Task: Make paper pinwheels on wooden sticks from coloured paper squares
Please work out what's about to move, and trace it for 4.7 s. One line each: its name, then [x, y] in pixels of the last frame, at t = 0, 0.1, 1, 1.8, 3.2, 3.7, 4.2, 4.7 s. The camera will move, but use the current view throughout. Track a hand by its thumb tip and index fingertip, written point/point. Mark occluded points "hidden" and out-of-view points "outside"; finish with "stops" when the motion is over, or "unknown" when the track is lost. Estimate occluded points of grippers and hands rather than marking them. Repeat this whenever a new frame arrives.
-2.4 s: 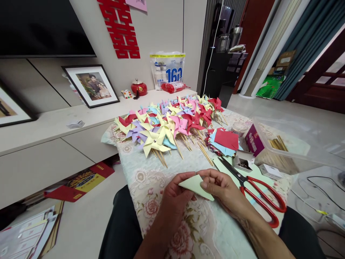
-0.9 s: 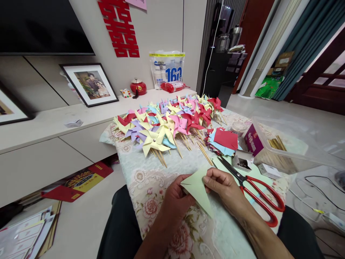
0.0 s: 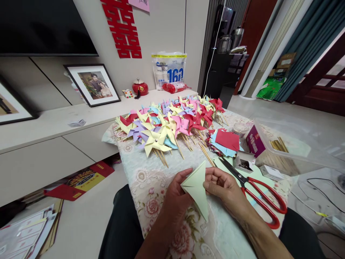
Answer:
light green paper square: [197, 187] [197, 187] [199, 183] [202, 190] [205, 184] [201, 179] stops
left hand: [204, 192]/[194, 171] [204, 191]/[194, 172] [194, 187]/[189, 169] [199, 183]/[188, 172] [205, 182]/[207, 178] [202, 174]/[202, 170] stops
right hand: [203, 183]/[201, 176] [202, 183]/[200, 177] [211, 177]/[205, 157] [207, 182]/[204, 159] [209, 174]/[213, 153] [210, 174]/[210, 156] stops

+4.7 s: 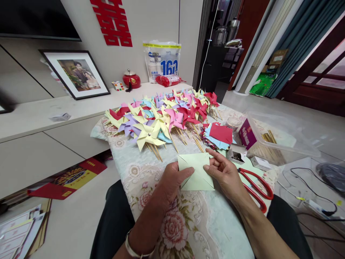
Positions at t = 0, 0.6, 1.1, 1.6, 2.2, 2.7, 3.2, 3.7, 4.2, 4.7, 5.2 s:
light green paper square: [196, 172] [196, 171] [205, 158] [197, 156] [189, 160] [188, 160] [189, 160] [191, 162] [194, 163] stops
left hand: [196, 169]/[198, 163] [197, 170]/[198, 165] [188, 166]/[187, 160] unknown
right hand: [204, 165]/[205, 150] [204, 165]/[205, 150] [213, 160]/[216, 149] [201, 179]/[200, 158] [207, 171]/[199, 168] [202, 173]/[195, 174] [198, 177]/[195, 179] [203, 171]/[199, 179] [204, 170]/[203, 177] stops

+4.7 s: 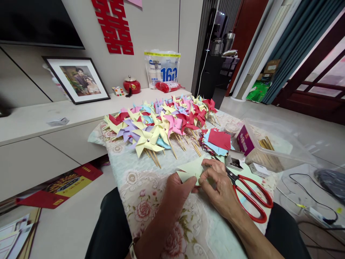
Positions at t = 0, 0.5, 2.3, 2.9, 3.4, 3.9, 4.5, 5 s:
light green paper square: [193, 170] [192, 171] [200, 190] [203, 177] [201, 181] [189, 173] stops
right hand: [203, 177]/[202, 184] [203, 177]/[203, 185] [202, 190]/[196, 162] [204, 179]/[203, 157] [202, 181]/[198, 162] [202, 189]/[195, 189] [197, 190]/[195, 195] [201, 184]/[200, 191]

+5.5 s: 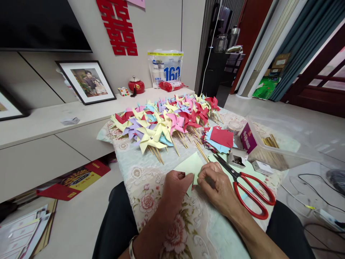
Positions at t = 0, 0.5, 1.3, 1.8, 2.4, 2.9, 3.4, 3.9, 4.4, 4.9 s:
light green paper square: [192, 168] [194, 169] [194, 170] [194, 171] [194, 171] [193, 171] [195, 187] [198, 191] stops
left hand: [194, 177]/[191, 186] [196, 178]/[192, 186] [196, 179]/[191, 188] [198, 179]/[193, 188] [198, 179]/[191, 188] [197, 179]/[193, 187] [189, 189]/[186, 191] [188, 192]/[185, 188] [189, 190]/[190, 184] [193, 192]/[196, 180]
right hand: [201, 177]/[202, 184] [201, 177]/[203, 185] [202, 177]/[203, 185] [201, 177]/[203, 185] [201, 177]/[203, 185] [200, 177]/[202, 185] [206, 174]/[201, 157] [199, 188]/[195, 160] stops

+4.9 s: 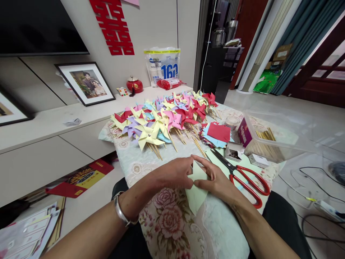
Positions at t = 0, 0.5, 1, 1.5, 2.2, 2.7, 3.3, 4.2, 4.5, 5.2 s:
light green paper square: [196, 184] [198, 172] [198, 173] [189, 166] [188, 165] [191, 167] [191, 168] [192, 169] [192, 171] [191, 184]
left hand: [189, 184]/[191, 174] [194, 164]/[193, 171] [201, 173]/[201, 173] [190, 164]/[188, 168] [189, 165]/[186, 170] [192, 168]/[188, 173] [193, 171]/[189, 173] [194, 172]/[189, 175] [192, 172]/[189, 178] [187, 184]/[179, 182]
right hand: [196, 183]/[191, 155] [199, 170]/[201, 148] [198, 170]/[199, 149] [202, 168]/[200, 158] [194, 178]/[193, 181] [196, 171]/[199, 178] [197, 172]/[199, 178] [197, 173]/[199, 180] [200, 168]/[201, 168] [195, 185]/[190, 156]

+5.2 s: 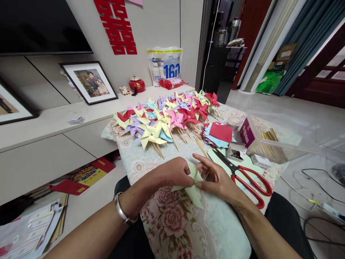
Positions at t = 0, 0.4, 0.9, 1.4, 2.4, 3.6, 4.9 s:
light green paper square: [194, 183] [194, 183] [196, 185] [196, 186] [199, 175] [187, 166] [185, 169]
left hand: [189, 183]/[181, 181] [188, 182]/[178, 176] [191, 185]/[184, 182] [191, 187]/[183, 182] [201, 176]/[199, 172] [188, 164]/[185, 169] [190, 166]/[185, 173]
right hand: [197, 184]/[192, 155] [204, 179]/[196, 151] [198, 186]/[192, 156] [197, 188]/[190, 158] [201, 175]/[201, 149] [200, 178]/[193, 172] [195, 180]/[189, 178]

